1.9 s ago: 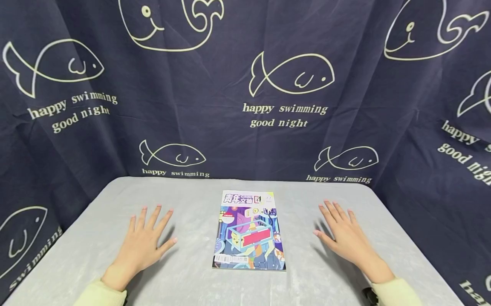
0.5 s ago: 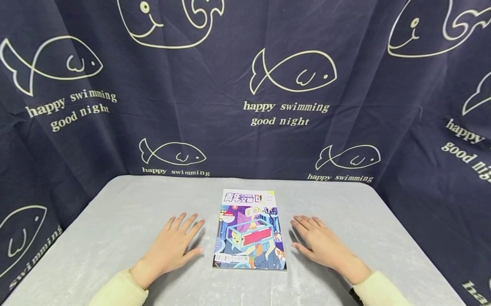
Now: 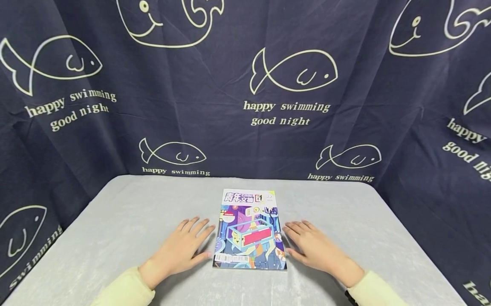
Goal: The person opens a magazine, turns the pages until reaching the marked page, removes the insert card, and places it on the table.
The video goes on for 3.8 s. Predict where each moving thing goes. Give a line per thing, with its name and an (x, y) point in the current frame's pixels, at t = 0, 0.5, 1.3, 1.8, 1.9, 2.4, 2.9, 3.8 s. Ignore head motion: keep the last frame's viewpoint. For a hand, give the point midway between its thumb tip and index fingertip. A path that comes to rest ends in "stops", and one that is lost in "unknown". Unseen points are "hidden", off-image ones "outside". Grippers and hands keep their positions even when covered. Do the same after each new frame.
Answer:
left hand: (217, 240) (224, 246) (230, 256) (230, 258) (230, 258) (229, 258) (229, 258) (233, 259)
right hand: (290, 240) (282, 249) (281, 261) (282, 263) (282, 263) (283, 262) (285, 255) (282, 244)

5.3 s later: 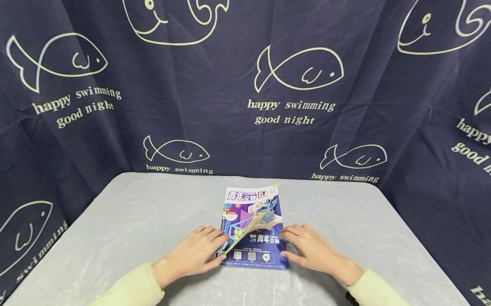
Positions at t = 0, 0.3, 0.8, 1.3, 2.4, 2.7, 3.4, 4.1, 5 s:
colorful magazine: (252, 226) (252, 226) (251, 225) (249, 225) (238, 223) (237, 223) (233, 223) (227, 223) (223, 224)
left hand: (231, 249) (229, 245) (224, 239) (217, 235) (218, 242) (218, 243) (220, 247) (217, 247) (217, 252)
right hand: (285, 246) (283, 253) (283, 257) (283, 258) (282, 263) (283, 262) (286, 257) (285, 255) (283, 250)

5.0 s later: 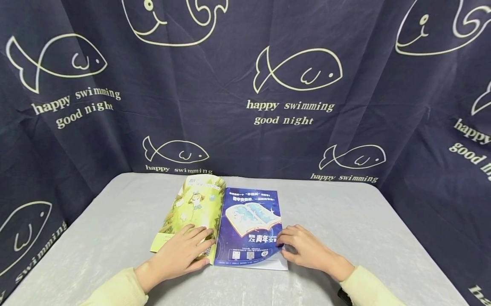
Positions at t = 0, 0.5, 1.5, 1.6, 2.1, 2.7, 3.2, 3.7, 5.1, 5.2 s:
left hand: (216, 252) (218, 251) (221, 255) (222, 255) (226, 257) (226, 255) (225, 253) (223, 250) (215, 237) (215, 236)
right hand: (283, 250) (282, 247) (279, 240) (279, 239) (278, 235) (277, 234) (282, 228) (283, 232) (281, 258) (281, 259)

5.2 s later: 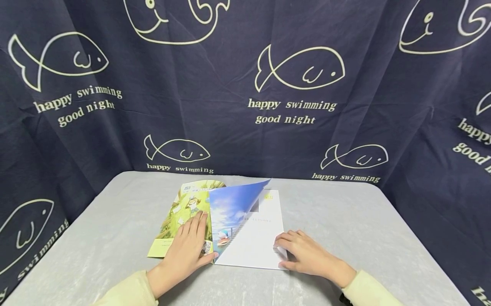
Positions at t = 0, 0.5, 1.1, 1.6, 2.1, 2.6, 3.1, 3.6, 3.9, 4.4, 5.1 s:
left hand: (216, 235) (221, 237) (226, 245) (224, 246) (223, 247) (225, 252) (222, 254) (221, 254) (220, 254) (220, 254) (223, 257)
right hand: (282, 259) (282, 263) (283, 264) (284, 263) (286, 262) (287, 261) (286, 259) (286, 257) (285, 254) (283, 251) (281, 244)

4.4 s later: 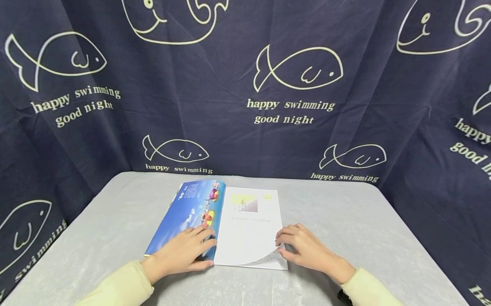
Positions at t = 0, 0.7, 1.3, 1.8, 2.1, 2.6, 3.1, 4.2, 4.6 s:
left hand: (220, 254) (222, 258) (225, 257) (224, 255) (223, 254) (223, 250) (223, 244) (225, 242) (227, 245)
right hand: (282, 250) (280, 244) (280, 242) (281, 239) (283, 232) (284, 236) (282, 248) (280, 259) (281, 261)

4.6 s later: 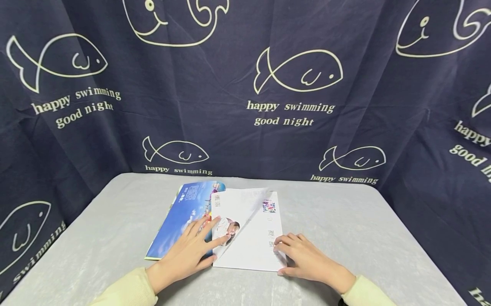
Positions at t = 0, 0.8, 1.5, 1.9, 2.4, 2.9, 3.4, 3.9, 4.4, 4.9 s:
left hand: (227, 247) (223, 247) (225, 248) (224, 250) (223, 253) stops
right hand: (281, 263) (283, 262) (283, 256) (283, 253) (281, 250) (281, 247) (279, 244) (280, 244) (282, 246) (284, 241)

